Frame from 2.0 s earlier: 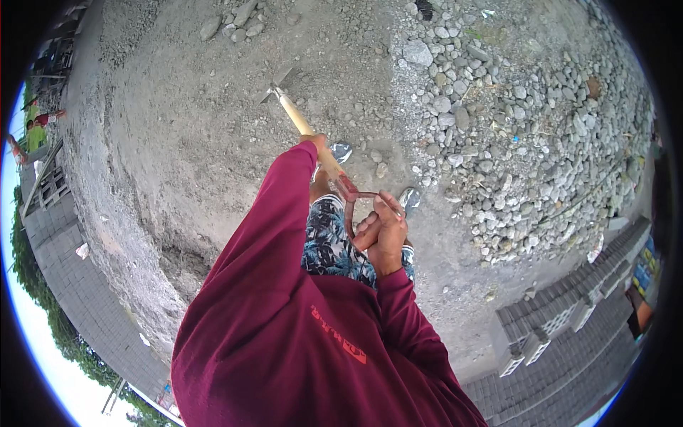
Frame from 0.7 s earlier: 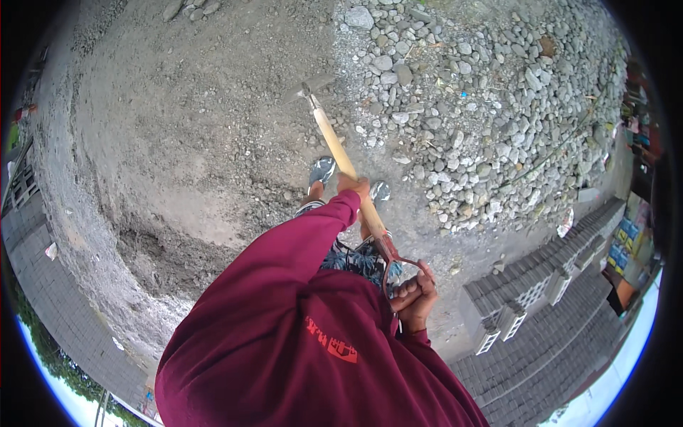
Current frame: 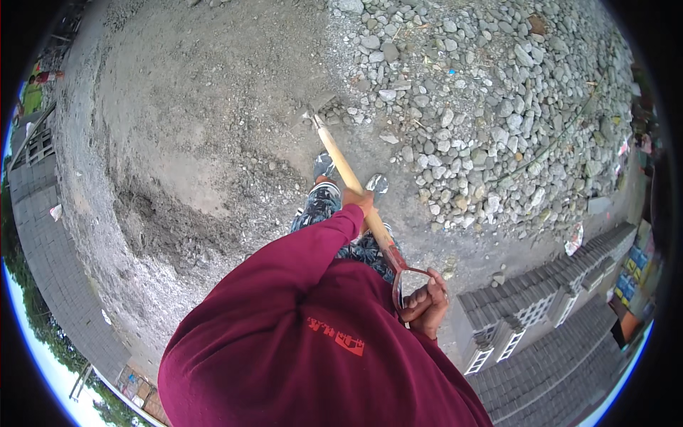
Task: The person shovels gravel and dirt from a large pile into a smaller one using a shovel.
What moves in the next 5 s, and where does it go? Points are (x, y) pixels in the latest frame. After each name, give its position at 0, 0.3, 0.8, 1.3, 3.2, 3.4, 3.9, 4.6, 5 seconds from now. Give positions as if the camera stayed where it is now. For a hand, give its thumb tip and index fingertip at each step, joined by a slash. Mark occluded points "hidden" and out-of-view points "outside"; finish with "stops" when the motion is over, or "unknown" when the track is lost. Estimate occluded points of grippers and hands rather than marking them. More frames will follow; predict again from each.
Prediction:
shovel with wooden shaft and red D-handle: (353, 186) (336, 169) (403, 202) (332, 215) (450, 275) (459, 277) (436, 277) (417, 285) (386, 289)
left hand: (368, 189)/(363, 196) (354, 170)/(347, 176) (429, 202)/(426, 211) (348, 199)/(346, 205) (447, 242)/(444, 240) (454, 244)/(449, 243) (425, 244)/(425, 245) (420, 251)/(420, 254) (393, 246)/(394, 245)
right hand: (433, 279)/(430, 270) (418, 242)/(419, 235) (484, 305)/(489, 290) (415, 266)/(415, 255) (495, 336)/(502, 322) (503, 338)/(510, 326) (476, 321)/(479, 308) (454, 336)/(459, 327) (401, 354)/(404, 343)

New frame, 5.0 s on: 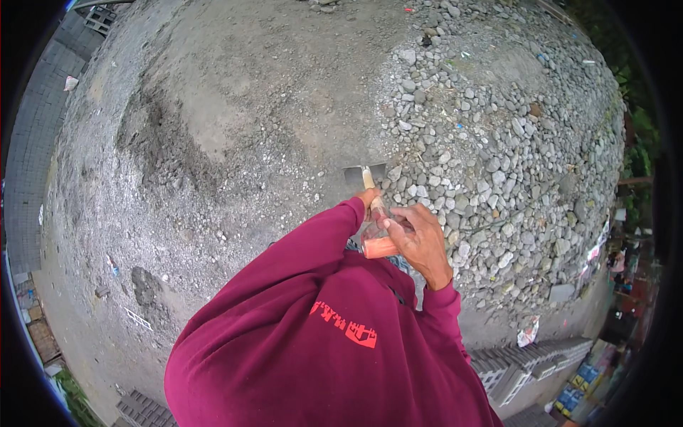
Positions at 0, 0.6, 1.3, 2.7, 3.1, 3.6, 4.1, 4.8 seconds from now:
shovel with wooden shaft and red D-handle: (372, 199) (338, 192) (387, 228) (353, 199) (347, 209) (338, 188) (325, 192) outside
left hand: (381, 191)/(379, 197) (346, 189)/(346, 196) (396, 221)/(397, 222) (371, 212)/(372, 215) (365, 224)/(366, 227) (345, 190)/(346, 195) (323, 187)/(323, 189) (311, 5)/(310, 10)
right hand: (391, 226)/(395, 214) (318, 245)/(317, 228) (483, 277)/(487, 268) (420, 231)/(417, 225) (417, 238)/(412, 233) (403, 210)/(401, 212) (416, 230)/(413, 232) (347, 23)/(345, 24)

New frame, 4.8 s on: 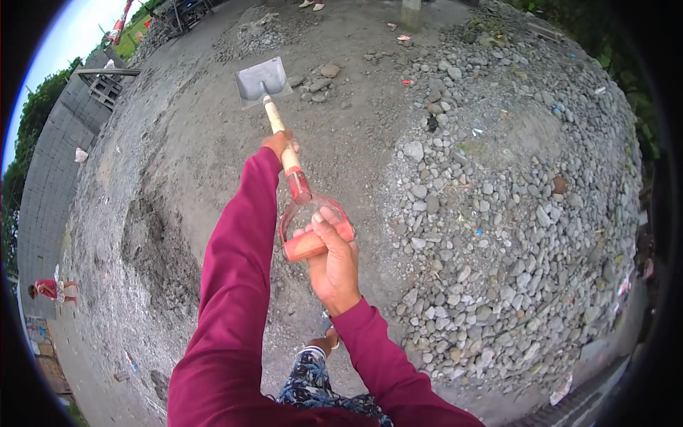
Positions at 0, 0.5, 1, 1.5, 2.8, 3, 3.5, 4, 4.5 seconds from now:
shovel with wooden shaft and red D-handle: (285, 147) (387, 380) (409, 382) (329, 318) (342, 321) (334, 252) (275, 100) (292, 301) (301, 359)
left hand: (296, 141)/(297, 147) (389, 371)/(391, 372) (417, 380)/(418, 381) (330, 310)/(331, 313) (344, 306)/(344, 310) (335, 238)/(336, 241) (284, 114)/(288, 120) (313, 299)/(311, 295) (303, 353)/(305, 357)
right hand: (332, 229)/(332, 221) outside outside/(481, 426) (386, 367)/(386, 363) (448, 423)/(433, 419) (416, 367)/(407, 368) (275, 135)/(288, 134) (312, 301)/(325, 280) unknown

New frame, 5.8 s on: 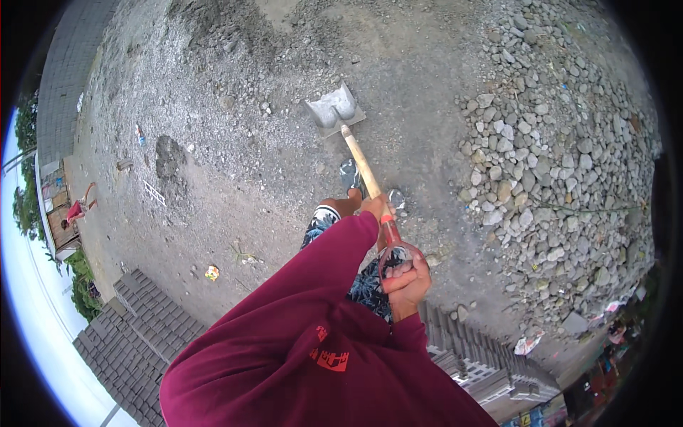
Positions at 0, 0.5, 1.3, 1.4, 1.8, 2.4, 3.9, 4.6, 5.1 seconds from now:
shovel with wooden shaft and red D-handle: (370, 184) (360, 148) (372, 167) (373, 173) (366, 134) (327, 76) (397, 75) hidden outside
left hand: (387, 197)/(386, 201) (383, 181)/(384, 186) (389, 184)/(389, 191) (391, 197)/(391, 203) (385, 162)/(385, 171) (344, 93)/(344, 99) (407, 67)/(404, 70) unknown
right hand: (419, 260)/(409, 260) (414, 225)/(410, 212) (424, 237)/(417, 225) (427, 250)/(420, 237) (419, 195)/(413, 184) (368, 120)/(365, 117) (409, 266)/(399, 260) unknown

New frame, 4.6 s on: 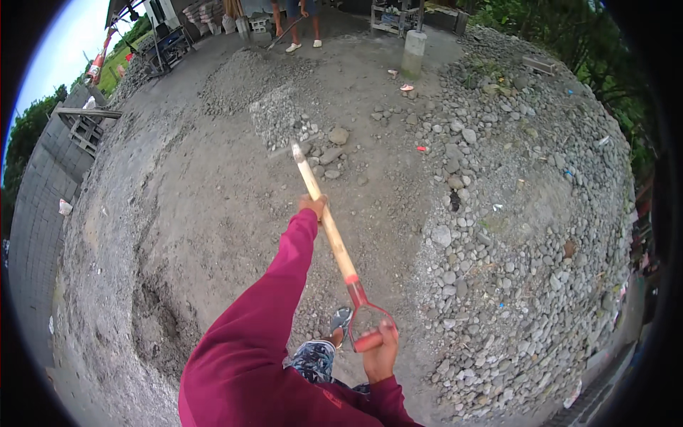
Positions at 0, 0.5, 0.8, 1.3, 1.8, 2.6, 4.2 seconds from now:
shovel with wooden shaft and red D-handle: (321, 208) (297, 312) (311, 396) outside outside (295, 405) (281, 344)
left hand: (328, 201)/(328, 207) (304, 297)/(308, 301) (298, 370)/(304, 370) (309, 412)/(310, 414) outside (271, 379)/(272, 379) (273, 316)/(269, 319)
right hand: (382, 330)/(379, 322) (326, 358)/(331, 346) outside/(355, 422) outside outside outside (342, 416)/(347, 411)

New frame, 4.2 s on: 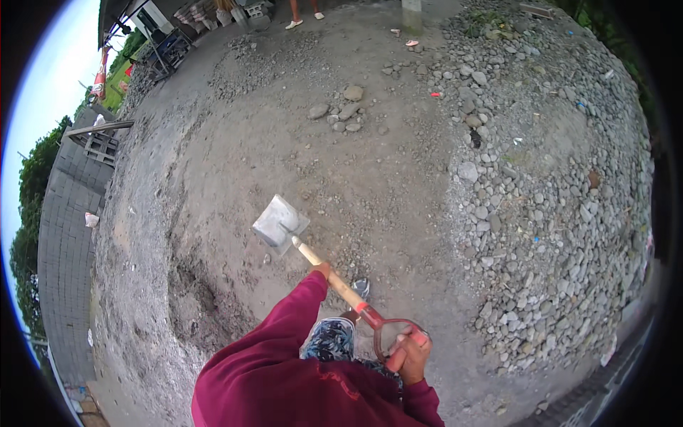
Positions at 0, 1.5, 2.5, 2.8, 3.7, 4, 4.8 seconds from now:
shovel with wooden shaft and red D-handle: (330, 276) (410, 386) (389, 375) (391, 371) (386, 353) (370, 317) (403, 393)
left hand: (321, 259)/(318, 264) (413, 372)/(411, 375) (395, 363)/(393, 366) (393, 350)/(391, 351) (382, 331)/(381, 332) (356, 288)/(356, 288) (409, 373)/(407, 375)
right hand: (395, 339)/(400, 334) outside outside outside (427, 411)/(425, 413) (409, 374)/(408, 376) outside

